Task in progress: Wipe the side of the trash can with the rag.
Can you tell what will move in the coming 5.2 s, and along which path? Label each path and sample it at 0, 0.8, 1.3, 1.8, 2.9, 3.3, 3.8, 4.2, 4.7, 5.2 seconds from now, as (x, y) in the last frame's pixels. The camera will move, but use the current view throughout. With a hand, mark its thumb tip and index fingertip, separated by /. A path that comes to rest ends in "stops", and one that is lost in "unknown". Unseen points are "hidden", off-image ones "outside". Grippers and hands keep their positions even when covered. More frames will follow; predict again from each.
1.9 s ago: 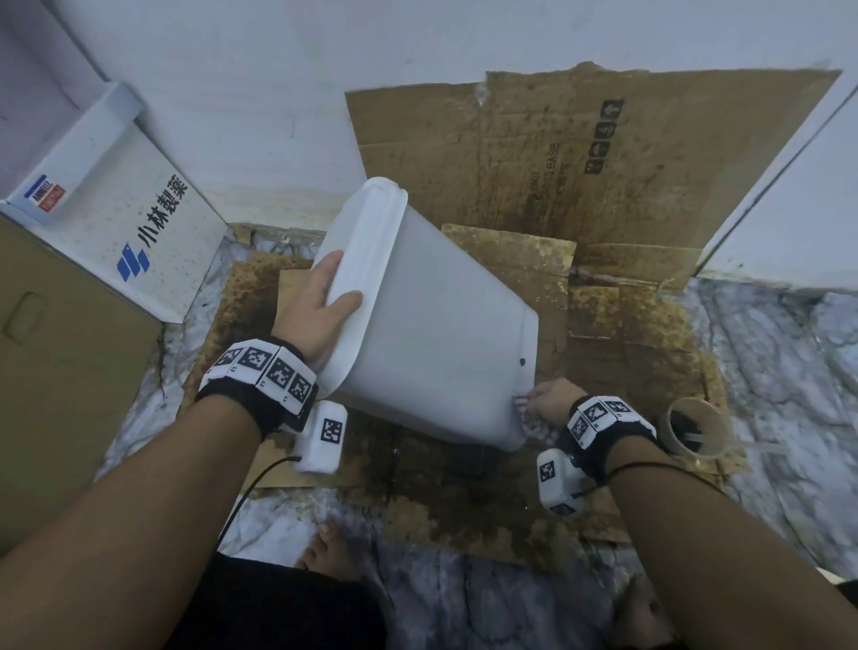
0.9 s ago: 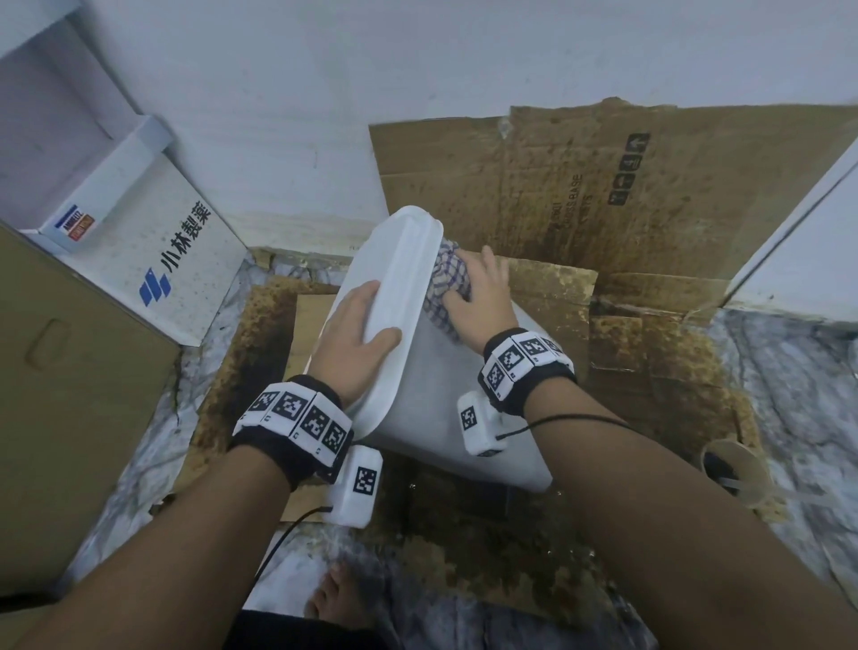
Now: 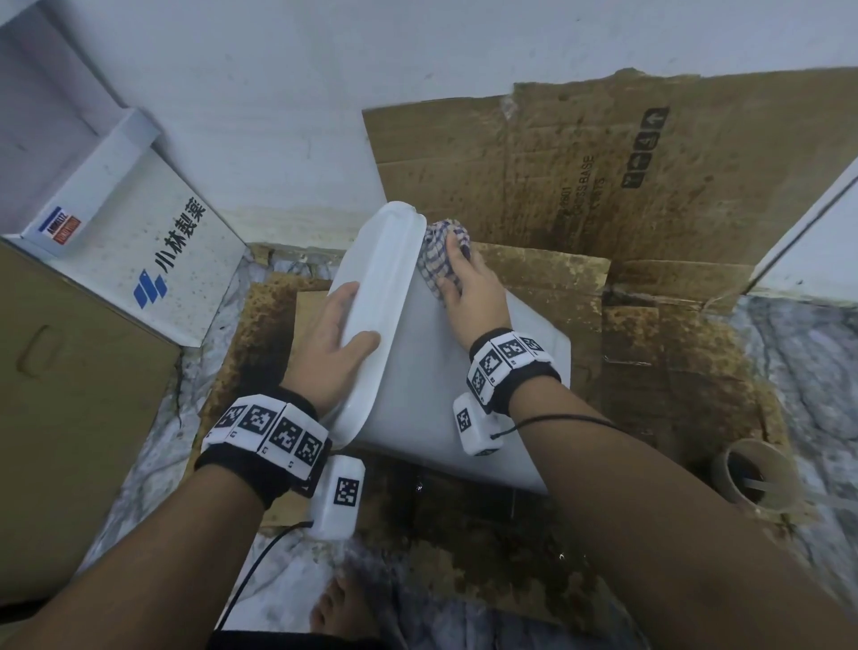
white pedal trash can: (426, 359) (432, 358) (441, 355) (449, 339) (499, 336) (574, 342) (581, 380) (581, 377) (584, 377) (583, 388)
checkered rag: (441, 253) (543, 317) (560, 346) (430, 293) (592, 318) (731, 470) (684, 431) (648, 330) (620, 222) (560, 296)
left hand: (375, 333)/(361, 286) (360, 335)/(351, 286) (359, 319)/(360, 282) (407, 325)/(422, 288) (538, 352)/(536, 289) (642, 392)/(649, 321) (558, 403)/(538, 322) (537, 498)/(513, 374) (532, 487)/(516, 363) (536, 491)/(523, 371)
right hand: (445, 278)/(450, 233) (550, 333)/(548, 312) (563, 349)/(568, 336) (418, 329)/(426, 286) (582, 365)/(589, 321) (677, 513)/(705, 491) (697, 474)/(679, 427) (667, 370)/(659, 333) (642, 254)/(640, 223) (584, 319)/(538, 272)

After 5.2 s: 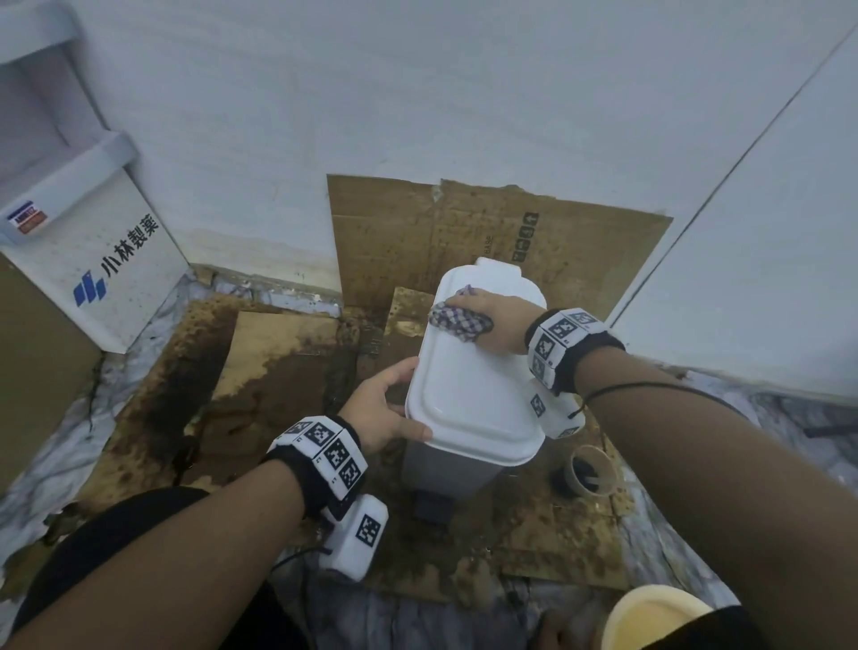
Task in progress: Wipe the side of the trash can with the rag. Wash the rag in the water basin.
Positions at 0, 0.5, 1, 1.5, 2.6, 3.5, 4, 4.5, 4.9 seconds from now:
checkered rag: (459, 319) (433, 388) (426, 421) (538, 435) hidden hidden outside hidden hidden
left hand: (433, 439)/(430, 362) (426, 449)/(426, 371) (393, 450)/(432, 382) (403, 451)/(440, 392) unknown
right hand: (472, 334)/(446, 302) (435, 409)/(414, 369) (439, 438)/(414, 427) (544, 455)/(524, 448) unknown

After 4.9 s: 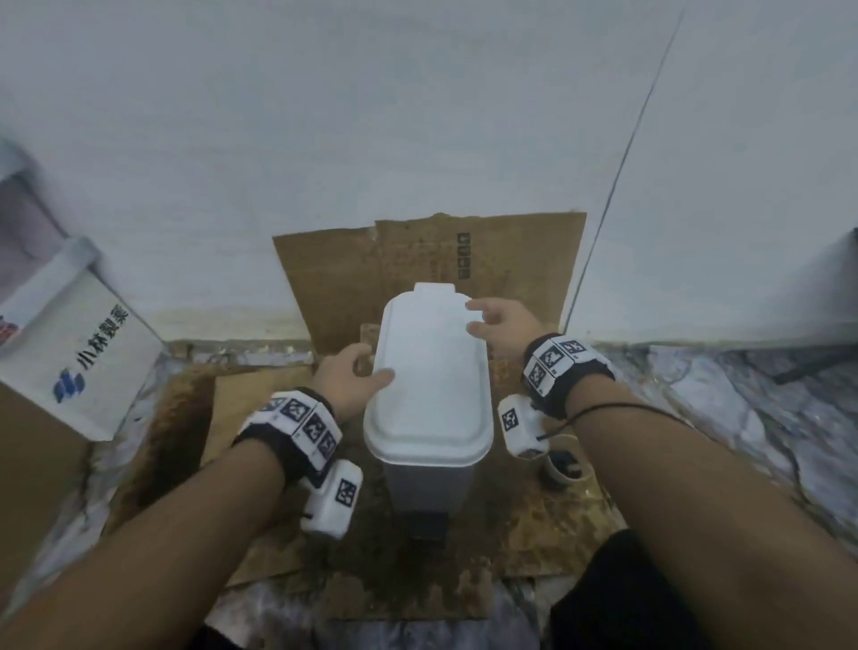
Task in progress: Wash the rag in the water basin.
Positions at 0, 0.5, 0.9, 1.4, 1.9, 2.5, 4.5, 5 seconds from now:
white pedal trash can: (429, 402) (431, 384) (429, 387) (438, 408) (442, 409) (432, 421) (486, 468) (486, 468)
left hand: (395, 370)/(369, 352) (428, 410)/(371, 400) (388, 406)/(368, 372) (355, 386)/(347, 342) (371, 404)/(346, 361) (353, 421)/(351, 368) outside outside
right hand: (465, 324)/(465, 305) (459, 314)/(464, 292) (478, 336)/(492, 299) (505, 402)/(559, 356) (522, 385)/(546, 371) (507, 405)/(537, 372) outside/(684, 628) outside

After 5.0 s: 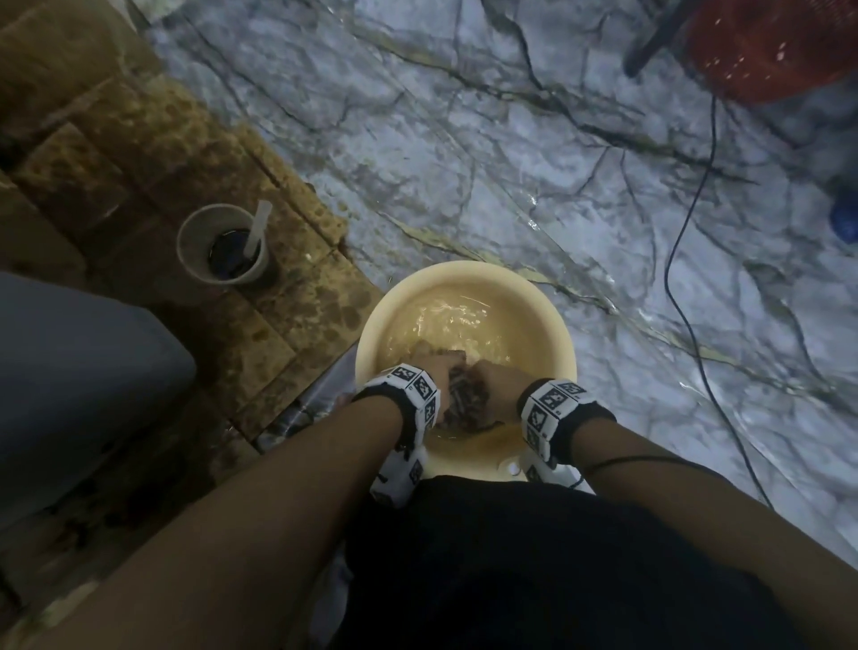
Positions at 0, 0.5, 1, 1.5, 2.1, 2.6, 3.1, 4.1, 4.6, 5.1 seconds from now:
checkered rag: (465, 394) (460, 425) (473, 371) (467, 344) (461, 366) (471, 371) (465, 355) (476, 355) (461, 356) (468, 358)
left hand: (440, 412)/(452, 369) (443, 443)/(430, 421) (463, 387)/(463, 387) (470, 338)/(464, 350) (462, 339)/(461, 355) (458, 320)/(457, 362) (471, 326)/(467, 348) (472, 301)/(458, 352) (467, 307)/(465, 341) (459, 299)/(466, 347)
right hand: (477, 415)/(474, 387) (470, 442)/(464, 426) (484, 366)/(485, 359) (483, 338)/(478, 329) (470, 311)/(455, 311) (466, 332)/(464, 349) (481, 305)/(467, 283) (474, 313)/(473, 348) (473, 312)/(462, 286) (484, 305)/(463, 338)

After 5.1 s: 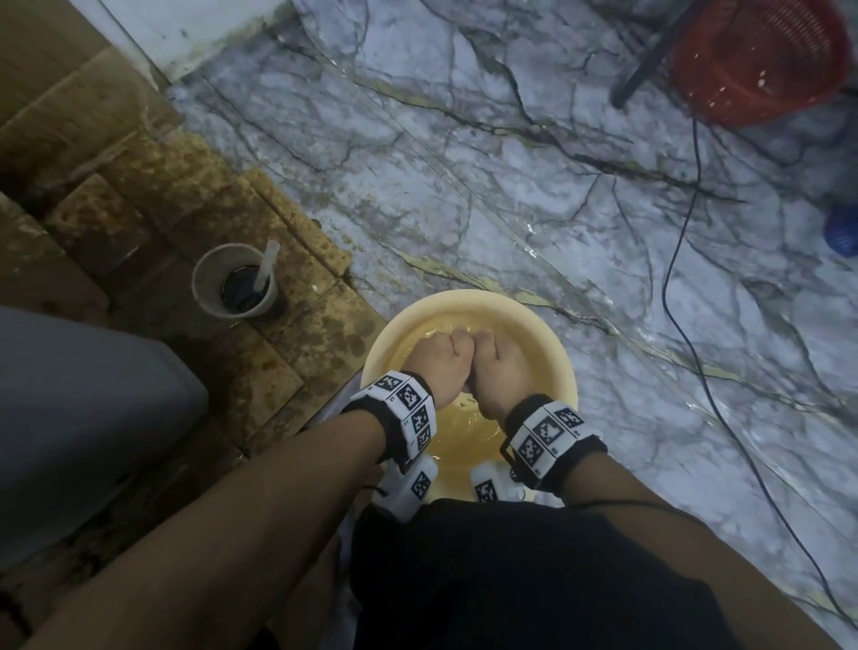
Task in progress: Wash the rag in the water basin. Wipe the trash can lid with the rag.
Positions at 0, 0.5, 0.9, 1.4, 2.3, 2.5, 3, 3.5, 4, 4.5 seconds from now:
white pedal trash can: (75, 422) (75, 422) (75, 422) (75, 422) outside outside outside outside outside outside
checkered rag: (469, 382) (474, 370) (483, 357) (327, 253) outside outside outside outside outside outside
left hand: (458, 325)/(466, 372) (468, 332)/(464, 352) (481, 348)/(472, 319) (271, 254)/(241, 183) outside outside outside outside outside outside
right hand: (483, 330)/(463, 363) (486, 341)/(474, 359) (495, 360)/(491, 345) (314, 204)/(328, 193) outside outside outside outside outside outside

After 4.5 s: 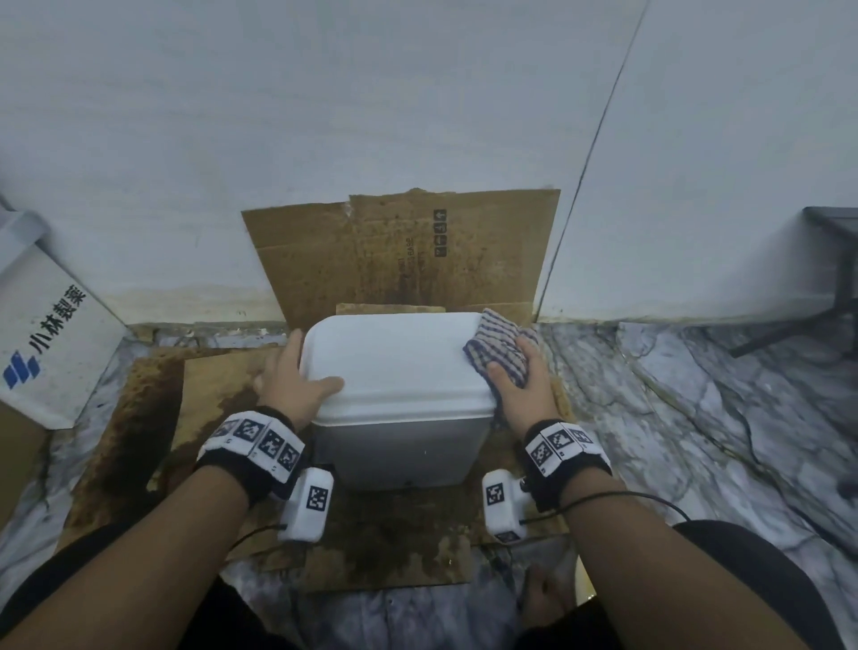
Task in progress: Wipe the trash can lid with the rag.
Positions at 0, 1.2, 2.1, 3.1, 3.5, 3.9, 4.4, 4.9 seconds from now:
white pedal trash can: (406, 395) (349, 385) (356, 383) (354, 383) (348, 383) (350, 382) (356, 384) (361, 386)
checkered rag: (496, 347) (399, 350) (460, 386) (431, 399) (433, 409) (426, 407) (431, 413) (439, 420)
left hand: (352, 376)/(309, 334) (370, 346)/(362, 308) (381, 346)/(370, 312) (373, 347)/(362, 312) (364, 347)/(355, 312) (366, 347)/(356, 312) (375, 349)/(365, 314) (389, 353)/(377, 317)
right hand: (488, 361)/(511, 337) (375, 380)/(399, 335) (473, 367)/(464, 358) (428, 371)/(422, 347) (439, 377)/(430, 362) (426, 370)/(419, 351) (437, 362)/(428, 351) (444, 362)/(436, 353)

